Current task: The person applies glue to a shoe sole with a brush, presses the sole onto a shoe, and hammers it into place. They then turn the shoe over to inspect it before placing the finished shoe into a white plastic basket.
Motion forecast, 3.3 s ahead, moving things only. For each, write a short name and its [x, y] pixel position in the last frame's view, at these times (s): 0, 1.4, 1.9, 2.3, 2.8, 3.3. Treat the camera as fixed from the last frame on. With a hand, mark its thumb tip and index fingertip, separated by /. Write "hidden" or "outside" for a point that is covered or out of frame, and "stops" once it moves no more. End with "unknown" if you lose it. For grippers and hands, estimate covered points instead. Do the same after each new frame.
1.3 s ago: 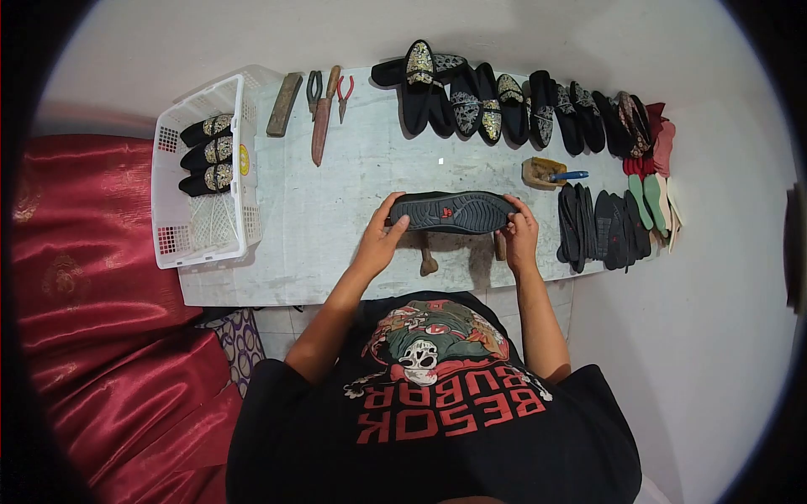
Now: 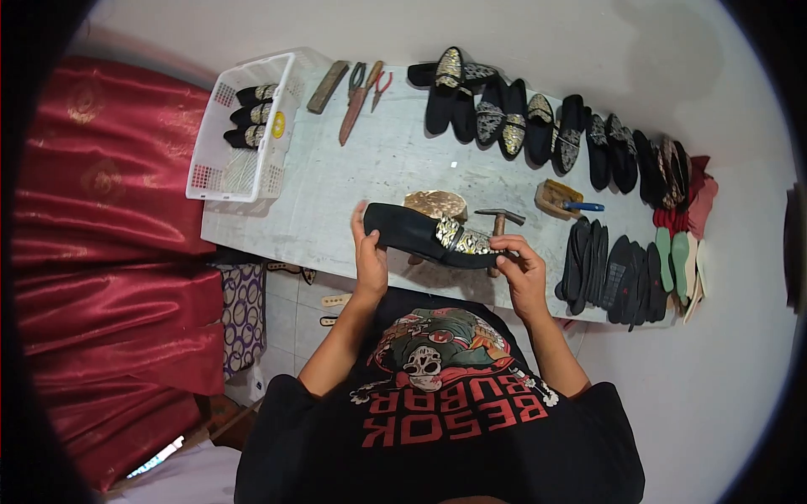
black loafer with gold sequins: [432, 237] [236, 162] [243, 160] stops
left hand: [372, 229]/[358, 203] [219, 164]/[224, 154] [214, 158]/[235, 156] [217, 153]/[236, 153] stops
right hand: [499, 259]/[494, 247] [247, 153]/[246, 143] [254, 155]/[261, 143] [258, 157]/[264, 141] [262, 162]/[264, 145] [257, 171]/[257, 149]

